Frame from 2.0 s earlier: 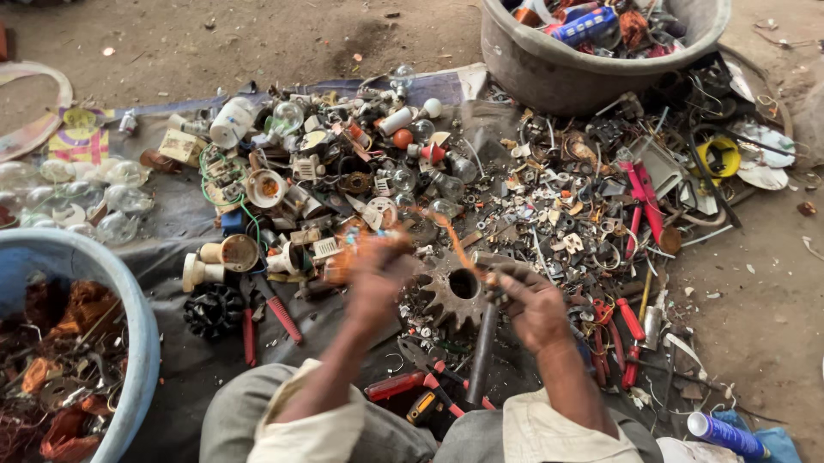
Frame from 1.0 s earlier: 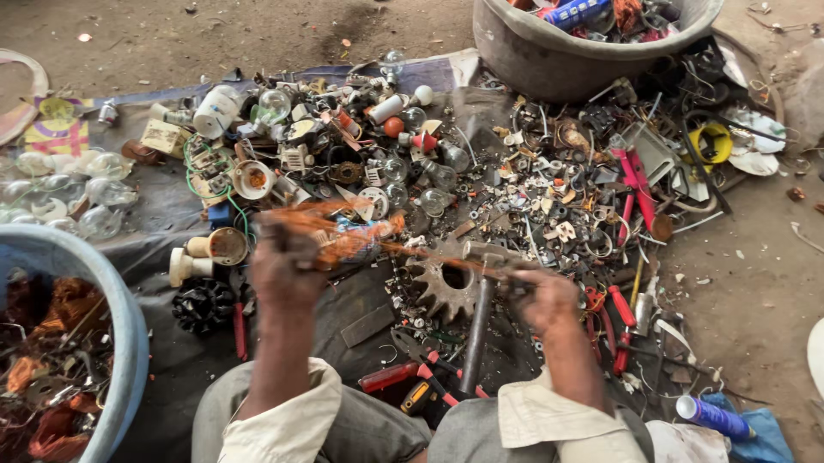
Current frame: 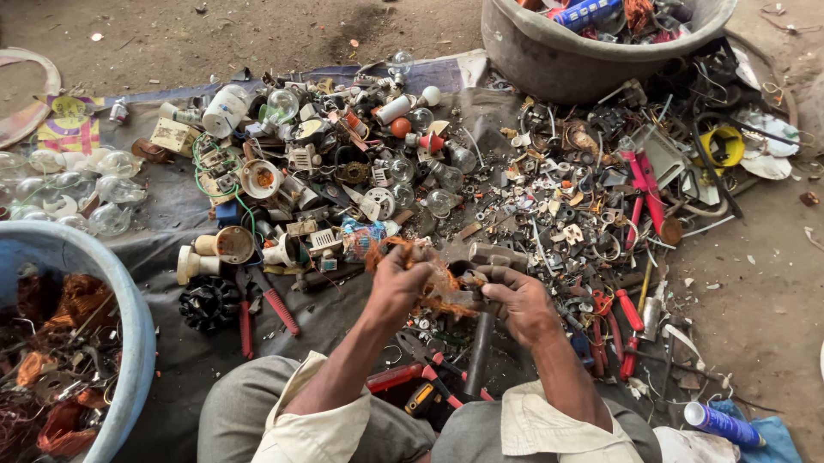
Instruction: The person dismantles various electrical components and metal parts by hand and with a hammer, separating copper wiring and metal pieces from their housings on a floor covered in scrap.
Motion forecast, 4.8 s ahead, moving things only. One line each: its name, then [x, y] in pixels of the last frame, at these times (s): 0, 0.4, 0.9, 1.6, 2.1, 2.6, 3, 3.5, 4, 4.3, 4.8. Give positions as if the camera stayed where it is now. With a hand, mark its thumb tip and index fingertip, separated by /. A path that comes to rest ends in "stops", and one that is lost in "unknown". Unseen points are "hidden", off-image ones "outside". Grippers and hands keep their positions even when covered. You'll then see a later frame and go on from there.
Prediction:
tangled bundle of copper wire: [418, 273] [410, 273] [318, 250] [379, 250] [346, 232] [365, 246] [375, 251] [336, 233] [402, 260] [409, 250] [342, 230]
small dark coil core: [474, 279] [494, 268] [545, 270] [517, 267] [496, 267] [540, 262] [490, 269] [533, 262] [478, 287] [515, 272] [532, 273]
left hand: [429, 272]/[425, 262] [433, 273]/[426, 270] [282, 215]/[274, 216] [372, 228]/[378, 233] [391, 238]/[395, 222] [339, 221]/[340, 224] [435, 265]/[428, 246] [285, 203]/[299, 219] [461, 305]/[459, 276] [408, 238]/[407, 258] [330, 212]/[343, 224]
right hand: [487, 286]/[479, 272] [505, 276]/[504, 265] [563, 273]/[563, 262] [527, 272]/[531, 260] [512, 274]/[510, 260] [560, 263]/[564, 254] [502, 274]/[500, 266] [548, 264]/[548, 256] [492, 286]/[492, 272] [530, 265]/[532, 256] [547, 264]/[547, 259]

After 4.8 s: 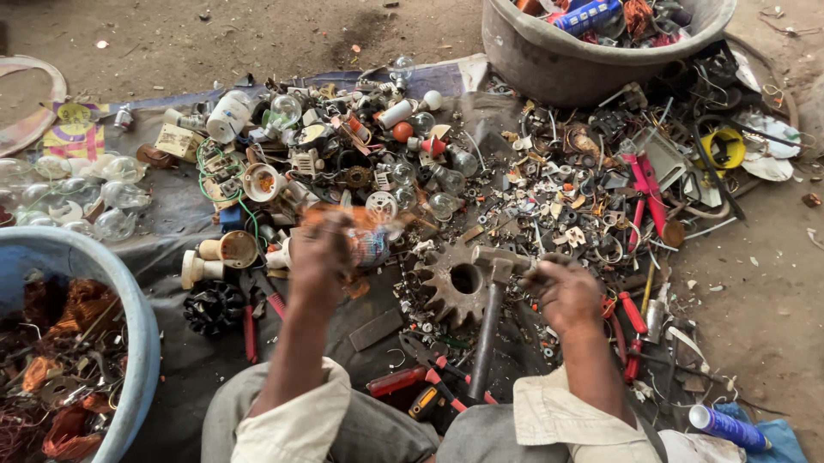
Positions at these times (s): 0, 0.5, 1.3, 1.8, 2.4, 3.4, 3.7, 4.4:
tangled bundle of copper wire: [341, 234] [338, 231] [312, 244] [365, 273] [417, 296] [388, 264] [383, 266] [352, 294]
small dark coil core: [533, 273] hidden hidden hidden [473, 304] [490, 297] [479, 306] [452, 329]
left hand: [329, 216]/[342, 227] [363, 240]/[373, 252] [317, 268]/[329, 278] [413, 254]/[434, 276] [480, 325]/[479, 331] [410, 254]/[416, 266] [405, 296]/[390, 304] [380, 290]/[381, 294]
right hand: [548, 264]/[547, 258] [460, 283]/[459, 274] [382, 181]/[376, 185] [468, 225]/[462, 219] [483, 302]/[472, 287] [499, 296]/[485, 280] [600, 265]/[590, 254] [463, 318]/[453, 312]

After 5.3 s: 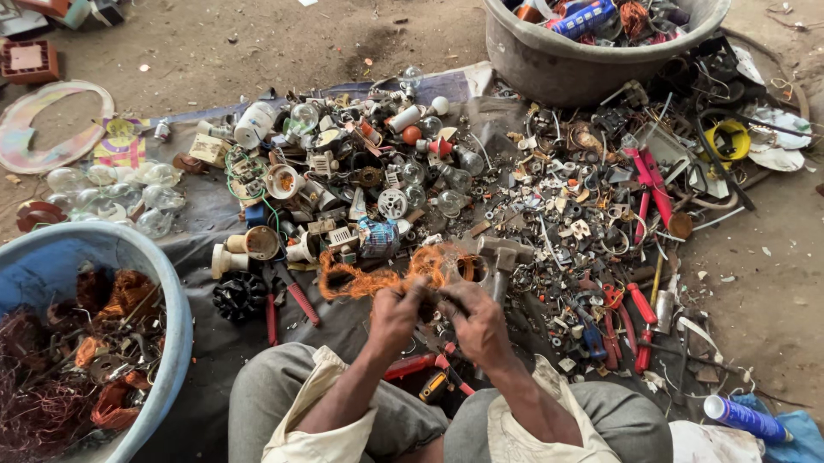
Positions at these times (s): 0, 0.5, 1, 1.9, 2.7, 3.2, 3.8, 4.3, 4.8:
tangled bundle of copper wire: [386, 277] [401, 278] [385, 275] [399, 281] [403, 282] [393, 275] stops
small dark coil core: [438, 296] [467, 291] [497, 280] [451, 287] [468, 286] [442, 296] [445, 293] [456, 289] [445, 297]
left hand: [425, 281]/[430, 302] [448, 307]/[438, 317] [423, 294]/[417, 310] [415, 269]/[432, 292] [445, 306]/[438, 317] [433, 283]/[432, 299] [435, 287]/[432, 300] [405, 263]/[410, 272] [394, 256]/[398, 266]
right hand: [443, 303]/[442, 292] [464, 285]/[469, 285] [510, 265]/[513, 265] [455, 290]/[452, 281] [476, 277]/[468, 279] [450, 300]/[442, 288] [455, 287]/[453, 289] [461, 283]/[455, 284] [443, 290]/[451, 314]

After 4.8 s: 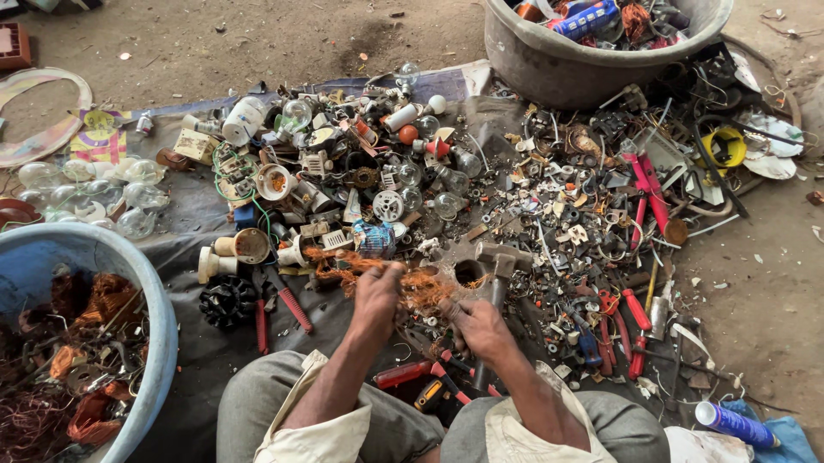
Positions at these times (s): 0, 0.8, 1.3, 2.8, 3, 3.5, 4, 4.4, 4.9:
tangled bundle of copper wire: [393, 280] [363, 273] [395, 283] [436, 279] [413, 271] [470, 283] [512, 282] [436, 282] [433, 343]
left hand: [396, 264]/[399, 274] [369, 253]/[375, 266] [379, 259]/[389, 264] [425, 286]/[446, 275] [415, 283]/[409, 254] [452, 314]/[463, 284] [449, 318]/[416, 284] [432, 278]/[432, 267] [407, 286]/[439, 285]
right hand: [446, 299]/[453, 324] [516, 321]/[506, 315] [455, 290]/[450, 288] [445, 329]/[435, 299] [447, 335]/[446, 301] [516, 296]/[471, 278] [526, 276]/[514, 262] [438, 321]/[430, 311] [433, 367]/[432, 324]

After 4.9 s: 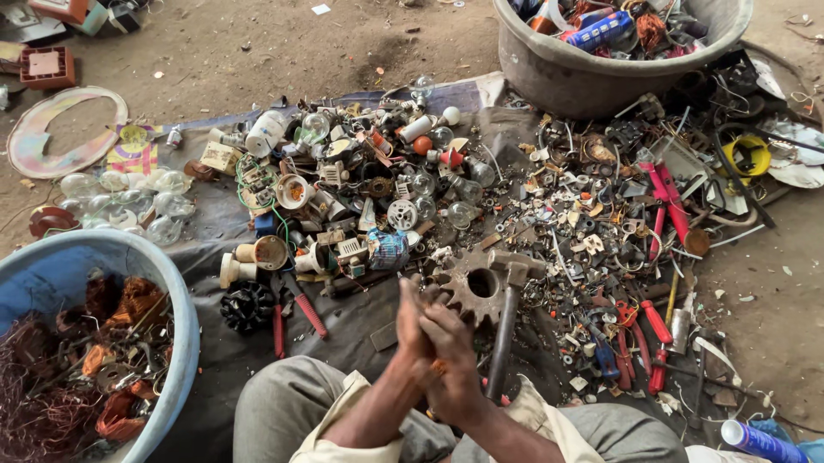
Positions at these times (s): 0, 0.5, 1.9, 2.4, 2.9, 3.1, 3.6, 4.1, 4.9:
tangled bundle of copper wire: [433, 347] [440, 314] hidden [424, 299] [320, 314] [274, 321] [141, 340] stops
small yellow transformer coil: hidden hidden hidden hidden hidden hidden hidden [414, 253] [451, 302]
left hand: [405, 289]/[438, 289] [433, 291]/[459, 299] [479, 321]/[468, 291] [410, 267]/[425, 274] [204, 304]/[205, 296] [141, 300]/[120, 301] [339, 211]/[333, 209] [412, 275]/[412, 253] [442, 307]/[446, 298]
right hand: [424, 368]/[426, 326] [448, 319]/[451, 285] [495, 291]/[477, 309] [547, 284]/[512, 263] [514, 287]/[498, 273] [487, 294]/[477, 283] [448, 327]/[449, 319] [453, 314]/[451, 303] [456, 307]/[450, 297]

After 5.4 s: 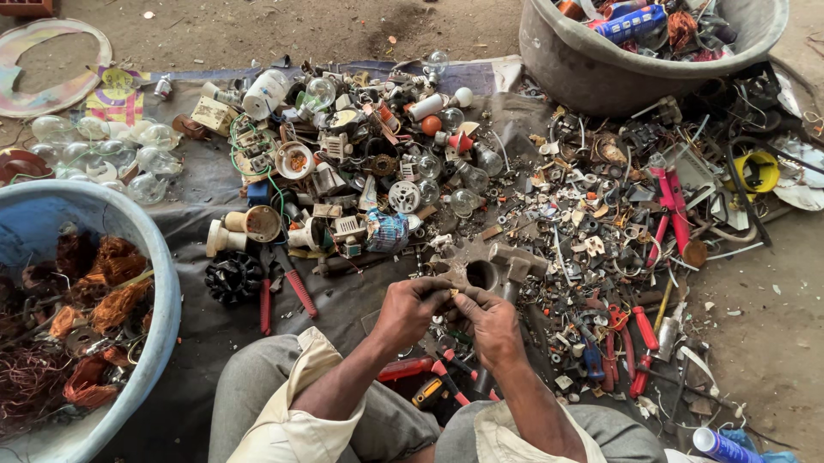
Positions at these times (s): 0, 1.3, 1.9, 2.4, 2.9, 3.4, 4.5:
left hand: [447, 294]/[450, 284] [448, 294]/[453, 299] [448, 296]/[455, 303] [453, 296]/[457, 302] [447, 290]/[453, 295] [449, 291]/[459, 297] [452, 293]/[458, 301]

